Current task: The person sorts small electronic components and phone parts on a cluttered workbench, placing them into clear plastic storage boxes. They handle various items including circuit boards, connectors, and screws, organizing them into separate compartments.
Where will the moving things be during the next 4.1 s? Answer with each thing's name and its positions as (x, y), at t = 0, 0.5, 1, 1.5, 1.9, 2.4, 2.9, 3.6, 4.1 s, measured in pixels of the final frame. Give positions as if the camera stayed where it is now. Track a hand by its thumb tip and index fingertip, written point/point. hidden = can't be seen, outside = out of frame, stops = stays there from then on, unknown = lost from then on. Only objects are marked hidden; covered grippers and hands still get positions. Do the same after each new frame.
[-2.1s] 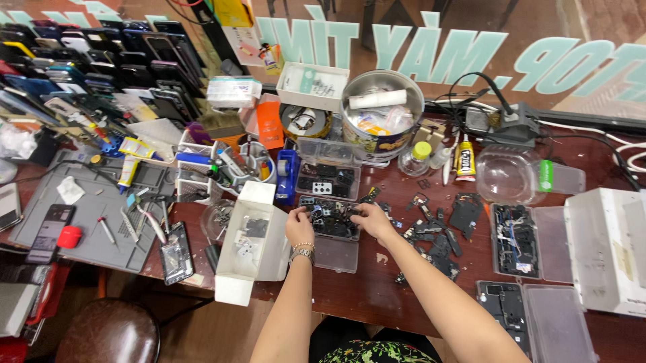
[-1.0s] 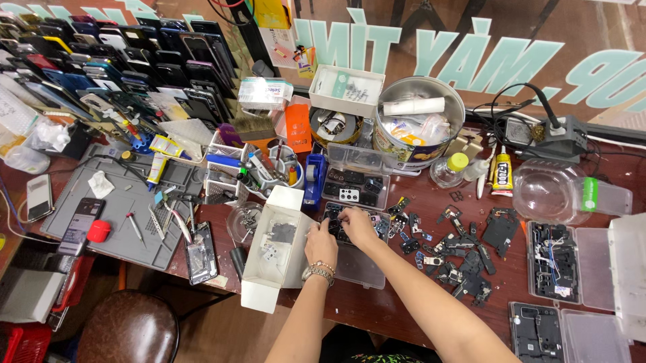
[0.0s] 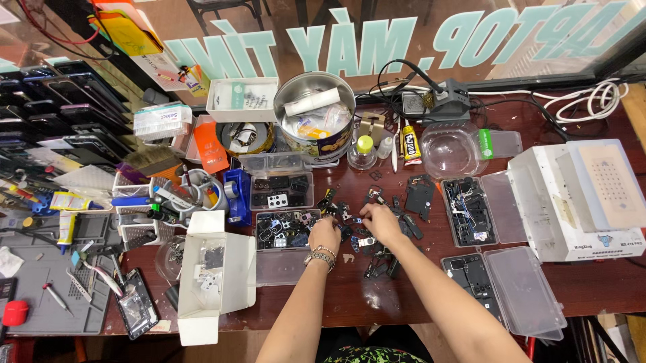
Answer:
small black camera bracket: hidden hidden hidden (346, 218) (340, 218) (333, 213) (284, 225) (301, 221) hidden
left hand: (336, 227)/(335, 223) (331, 223)/(337, 217) (336, 229)/(334, 226) (339, 220)/(340, 214) (335, 214)/(337, 213) (326, 216)/(324, 211) (278, 224)/(280, 222) (306, 227)/(304, 223) (311, 220)/(306, 217)
right hand: (364, 221)/(363, 213) (370, 223)/(371, 214) (367, 239)/(369, 232) (361, 216)/(355, 211) (344, 228)/(343, 221) (341, 221)/(338, 220) (309, 224)/(305, 222) (334, 216)/(334, 213) (341, 232)/(353, 217)

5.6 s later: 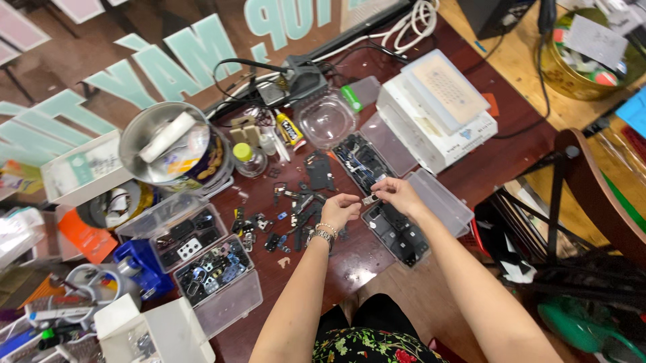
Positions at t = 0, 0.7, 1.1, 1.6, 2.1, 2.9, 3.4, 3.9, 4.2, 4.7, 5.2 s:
silver and black phone module: (368, 200) (399, 228) (418, 244) stops
black plastic phone part: hidden hidden hidden hidden hidden (293, 213) (288, 220) (259, 235) (240, 242) (209, 262) (201, 267)
left hand: (358, 206)/(358, 200) (387, 214)/(385, 212) (408, 242)/(408, 238) (392, 216)/(390, 213) (298, 216)/(296, 214) (286, 224)/(282, 221) (282, 224)/(281, 219) (256, 240)/(255, 234) (242, 249)/(238, 239) (204, 263)/(201, 257) (200, 272)/(199, 267)
right hand: (377, 194)/(373, 189) (414, 233)/(410, 229) (428, 236)/(423, 230) (403, 213)/(400, 209) (331, 207)/(329, 200) (304, 220)/(303, 215) (296, 216)/(293, 217) (269, 238)/(267, 237) (248, 242)/(247, 241) (239, 242)/(236, 239) (209, 262)/(203, 260)

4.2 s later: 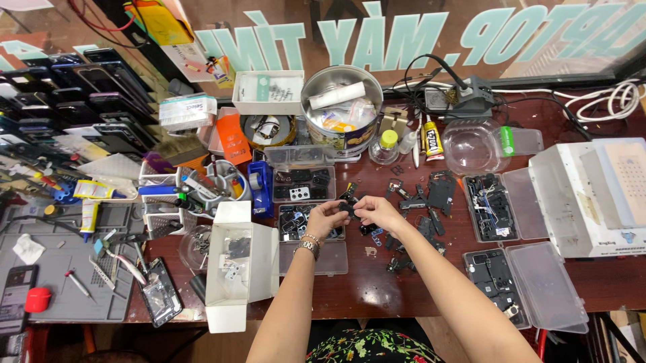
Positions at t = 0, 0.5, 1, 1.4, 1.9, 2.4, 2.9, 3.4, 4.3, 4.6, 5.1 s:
black plastic phone part: (347, 207) (313, 207) (305, 208) hidden hidden hidden hidden hidden hidden hidden hidden
black camera lens cover: hidden hidden hidden (367, 228) (367, 228) (367, 228) (368, 221) (333, 200) hidden hidden hidden
left hand: (345, 213)/(345, 203) (310, 206)/(308, 200) (302, 211)/(302, 207) (338, 208)/(337, 206) (354, 210)/(355, 210) (365, 226)/(364, 219) (367, 230)/(366, 222) (327, 197)/(328, 193) (352, 193)/(355, 192) (387, 206)/(389, 205) (399, 215)/(399, 212)
right hand: (356, 211)/(354, 210) (343, 206)/(342, 203) (315, 208)/(311, 203) (368, 199)/(370, 193) (377, 208)/(379, 204) (393, 212)/(392, 201) (378, 225)/(375, 219) (341, 198)/(338, 197) (391, 182)/(391, 178) (419, 206)/(418, 202) (423, 225)/(430, 213)

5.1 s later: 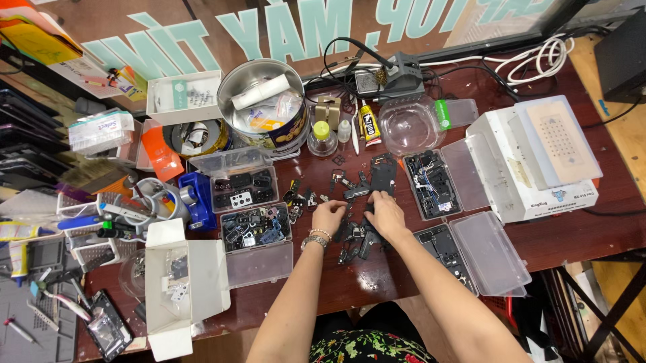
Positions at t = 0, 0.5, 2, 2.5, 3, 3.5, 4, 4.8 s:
left hand: (344, 208)/(344, 205) (322, 241)/(323, 225) (287, 216)/(285, 212) (230, 218)/(234, 219) (229, 238)/(230, 233) (277, 213)/(276, 211) (303, 219)/(303, 217) (298, 217)/(291, 215)
right hand: (367, 215)/(371, 202) (355, 236)/(353, 220) (286, 211)/(282, 208) (250, 231)/(252, 228) (239, 231)/(240, 224) (296, 200)/(298, 195) (321, 214)/(323, 207) (316, 207)/(316, 209)

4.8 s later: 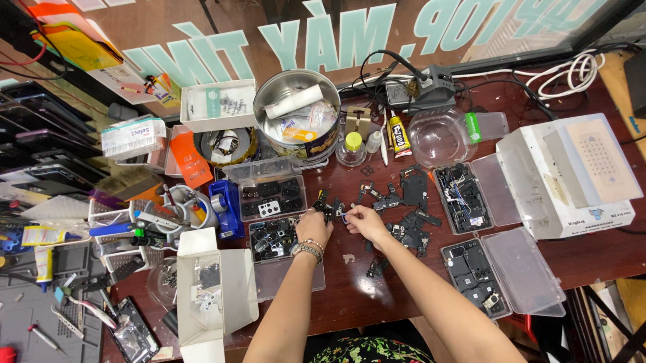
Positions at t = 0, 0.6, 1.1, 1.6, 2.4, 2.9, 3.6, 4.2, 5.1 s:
blue camera lens frame: (343, 215) (332, 212) (295, 221) hidden hidden hidden hidden hidden hidden
left hand: (330, 225)/(322, 223) (322, 213)/(324, 214) (260, 225)/(266, 221) (268, 239)/(266, 233) (309, 213)/(310, 209) (317, 198)/(317, 196) (300, 217)/(299, 211) (292, 229)/(291, 226) (317, 208)/(315, 207)
right hand: (347, 215)/(346, 218) (339, 210)/(336, 210) (298, 222)/(298, 219) (279, 228)/(279, 223) (330, 217)/(330, 206) (337, 207)/(341, 196) (332, 210)/(329, 207) (316, 212)/(317, 205) (328, 197)/(331, 184)

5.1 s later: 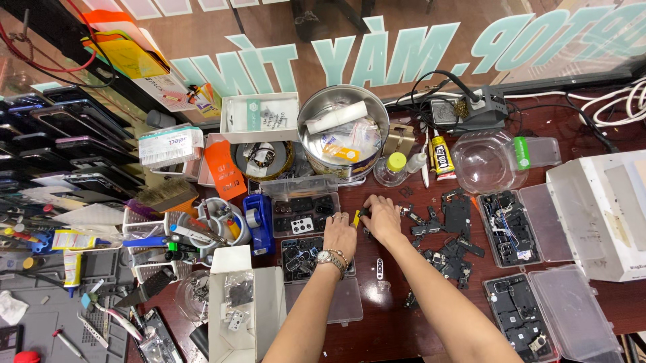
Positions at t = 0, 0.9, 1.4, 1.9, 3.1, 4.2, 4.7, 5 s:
square black camera cover: hidden (376, 211) (365, 213) (343, 236) hidden hidden hidden hidden
small metal camera frame: hidden hidden hidden hidden (403, 214) (369, 225) (331, 242) (326, 242)
left hand: (351, 231)/(349, 229) (370, 209)/(375, 208) (365, 213)/(365, 212) (341, 245)/(337, 234) (361, 242)/(361, 236) (344, 236)/(347, 233) (295, 259)/(296, 255) (306, 262)/(302, 256)
right hand: (363, 220)/(367, 206) (405, 197)/(413, 185) (394, 199)/(400, 193) (354, 238)/(354, 231) (402, 221)/(406, 214) (378, 226)/(373, 223) (342, 245)/(340, 241) (334, 248)/(332, 240)

